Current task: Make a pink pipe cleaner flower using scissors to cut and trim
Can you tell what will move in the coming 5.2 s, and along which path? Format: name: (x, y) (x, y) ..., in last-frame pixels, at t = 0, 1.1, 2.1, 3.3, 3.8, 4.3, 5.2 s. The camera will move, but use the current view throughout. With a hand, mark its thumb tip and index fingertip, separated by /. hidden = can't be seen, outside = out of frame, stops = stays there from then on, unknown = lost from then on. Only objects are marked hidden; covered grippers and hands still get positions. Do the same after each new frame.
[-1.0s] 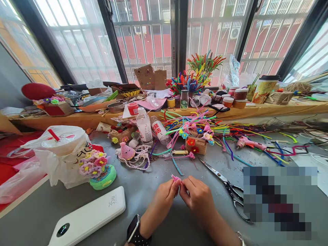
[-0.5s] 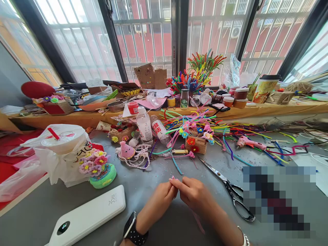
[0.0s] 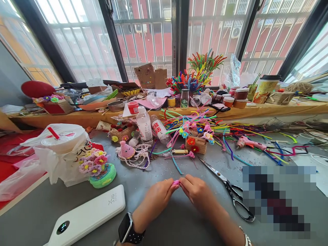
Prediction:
pink pipe cleaner bundle: (176, 183) (179, 189) (179, 192) (168, 193) (172, 190) (168, 182) (165, 192)
left hand: (177, 184)/(174, 193) (177, 191)/(176, 198) (178, 192)/(182, 192) (174, 184)/(171, 194) (175, 204)/(181, 186) (178, 186)/(176, 193) (172, 209)/(174, 199)
right hand: (181, 183)/(179, 186) (182, 184)/(189, 195) (180, 193)/(183, 197) (178, 188)/(174, 187) (178, 202)/(181, 203) (174, 197)/(174, 199) (175, 213)/(176, 217)

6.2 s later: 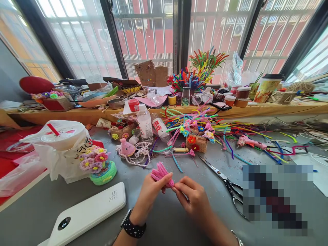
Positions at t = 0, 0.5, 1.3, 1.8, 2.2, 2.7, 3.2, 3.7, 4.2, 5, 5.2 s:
pink pipe cleaner bundle: (163, 176) (167, 172) (188, 177) (167, 173) (184, 178) (186, 176) (190, 172) (185, 166) (173, 155) stops
black-handled scissors: (227, 181) (227, 181) (227, 181) (227, 181) (227, 181) (227, 181) (227, 181) (227, 181) (230, 185) (225, 221) (209, 232)
left hand: (173, 174)/(169, 185) (174, 173)/(176, 178) (178, 184)/(180, 179) (174, 172)/(182, 176) (185, 189)/(186, 199) (180, 180)/(187, 193) (180, 179)/(183, 172) (174, 174)/(175, 169) (160, 165)/(159, 162) (161, 167)/(161, 164) (161, 167)/(161, 164)
right hand: (175, 188)/(171, 190) (177, 183)/(173, 187) (187, 170)/(188, 175) (182, 175)/(179, 183) (180, 180)/(177, 185) (183, 177)/(183, 181) (188, 169)/(189, 175) (192, 171)/(190, 173) (244, 202)/(235, 192) outside outside

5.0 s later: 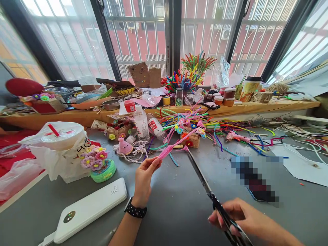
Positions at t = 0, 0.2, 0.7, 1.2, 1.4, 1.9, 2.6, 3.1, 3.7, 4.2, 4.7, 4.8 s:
pink pipe cleaner bundle: (169, 150) (168, 150) (177, 155) (180, 158) (180, 158) (179, 159) (181, 161) (181, 161) (179, 160) (178, 159) (178, 156) (177, 156)
black-handled scissors: (212, 197) (199, 205) (186, 198) (181, 189) (181, 189) (180, 189) (181, 190) (177, 189) (180, 189) (178, 188) stops
left hand: (159, 160)/(158, 158) (159, 161)/(158, 158) (165, 163)/(164, 163) (168, 165)/(167, 166) (168, 165)/(167, 166) (166, 165)/(166, 166) (168, 167)/(166, 169) (168, 168)/(165, 170) (168, 165)/(167, 166) (166, 165)/(168, 175) (164, 164)/(167, 174) (163, 164)/(167, 175)
right hand: (228, 231)/(218, 227) (215, 245)/(206, 236) (197, 230)/(192, 228) (191, 209)/(184, 213) (185, 209)/(182, 208) (184, 209)/(185, 209) (183, 215)/(187, 211) (181, 216)/(183, 212) (181, 214)/(186, 210) (180, 215)/(182, 207) unknown

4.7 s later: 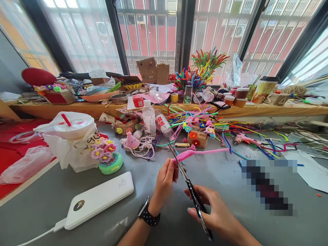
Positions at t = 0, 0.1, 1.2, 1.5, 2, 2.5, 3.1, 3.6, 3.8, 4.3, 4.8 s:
pink pipe cleaner bundle: (188, 154) (187, 154) (192, 159) (191, 159) (191, 160) (193, 162) (192, 161) stops
black-handled scissors: (189, 184) (189, 184) (197, 191) (195, 193) (196, 193) (196, 193) (197, 191) (196, 188) stops
left hand: (173, 161)/(176, 172) (172, 161)/(176, 172) (180, 164)/(178, 175) (178, 164)/(177, 175) (179, 164)/(178, 175) (179, 164)/(178, 176) (181, 166)/(179, 177) (181, 165)/(179, 176) stops

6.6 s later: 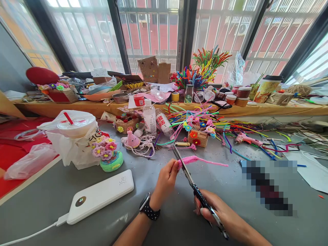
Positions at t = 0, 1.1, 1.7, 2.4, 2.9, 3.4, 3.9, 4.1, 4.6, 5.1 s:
pink pipe cleaner bundle: (192, 159) (190, 158) (186, 156) (187, 155) (191, 158) (191, 156) (193, 161) (192, 159) (190, 160) (188, 160)

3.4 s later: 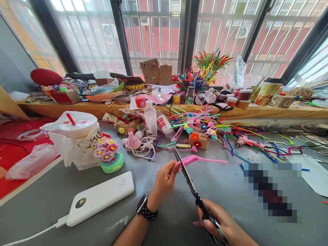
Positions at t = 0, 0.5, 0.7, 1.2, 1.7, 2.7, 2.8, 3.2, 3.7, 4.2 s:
pink pipe cleaner bundle: (192, 159) (194, 164) (193, 161) (191, 162) (189, 162) (179, 153) (179, 153) (181, 156) (182, 151) (176, 158)
black-handled scissors: (197, 197) (198, 193) (198, 191) (197, 192) (196, 189) (212, 185) (212, 183) (220, 185) stops
left hand: (178, 165)/(178, 176) (181, 167)/(179, 177) (182, 167)/(180, 178) (181, 167)/(180, 178) (181, 167)/(179, 178) (167, 159)/(168, 167) (168, 159)/(169, 167) (174, 166)/(176, 170) (179, 168)/(181, 173) (180, 165)/(183, 164)
right hand: (205, 221)/(202, 222) (203, 219)/(204, 220) (204, 215)/(204, 216) (203, 217)/(203, 216) (198, 213)/(202, 214) (226, 209)/(224, 199) (228, 206)/(222, 194) (185, 173)/(180, 170) (182, 163)/(179, 162) (183, 172)/(178, 172)

